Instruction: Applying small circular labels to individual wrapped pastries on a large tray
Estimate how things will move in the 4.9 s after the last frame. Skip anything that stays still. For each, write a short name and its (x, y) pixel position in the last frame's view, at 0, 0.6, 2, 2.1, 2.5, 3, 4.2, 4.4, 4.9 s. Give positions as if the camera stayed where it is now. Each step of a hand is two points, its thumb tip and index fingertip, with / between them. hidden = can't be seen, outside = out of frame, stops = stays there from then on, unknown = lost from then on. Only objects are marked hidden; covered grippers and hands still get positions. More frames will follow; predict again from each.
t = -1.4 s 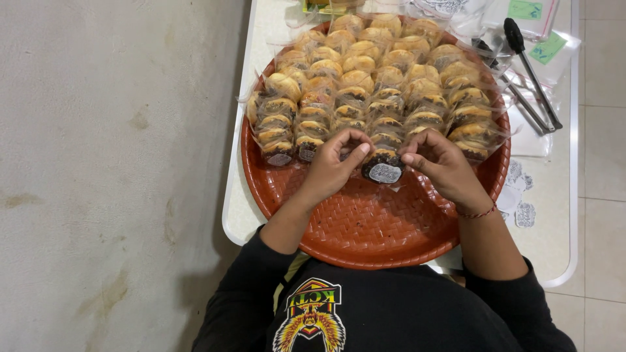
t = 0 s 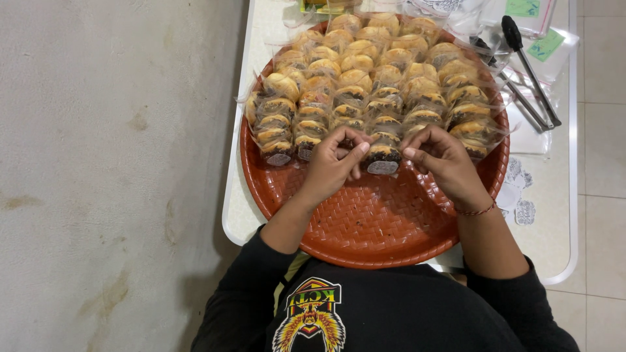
wrapped chocolate pastry with white label: (382, 160) (384, 160) (383, 150) (384, 149) (385, 147) (386, 148) (386, 162) stops
left hand: (364, 144)/(361, 146) (366, 144)/(355, 133) (374, 156)/(373, 128) (373, 154)/(372, 127) (374, 153)/(375, 130) (376, 152)/(374, 138) (378, 166)/(365, 163) (377, 166)/(364, 161) (373, 159)/(361, 151)
right hand: (405, 152)/(411, 150) (410, 148)/(419, 149) (395, 161)/(399, 125) (393, 160)/(398, 123) (394, 154)/(400, 126) (396, 152)/(398, 134) (392, 169)/(397, 150) (395, 167)/(400, 148) (399, 161)/(417, 136)

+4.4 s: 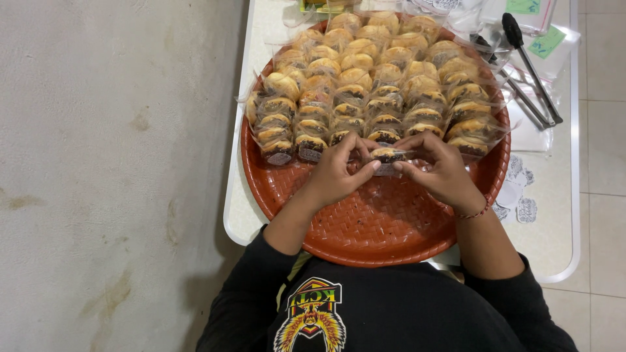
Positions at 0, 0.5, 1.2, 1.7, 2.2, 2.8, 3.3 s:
left hand: (378, 166)/(365, 160) (374, 158)/(362, 150) (379, 173)/(376, 126) (378, 173)/(373, 125) (364, 150)/(376, 143) (357, 142)/(370, 136) (363, 147)/(373, 138)
right hand: (396, 166)/(401, 147) (400, 160)/(418, 135) (394, 175)/(408, 136) (395, 169)/(404, 134) (399, 161)/(409, 129) (409, 146)/(405, 155) (401, 154)/(403, 165)

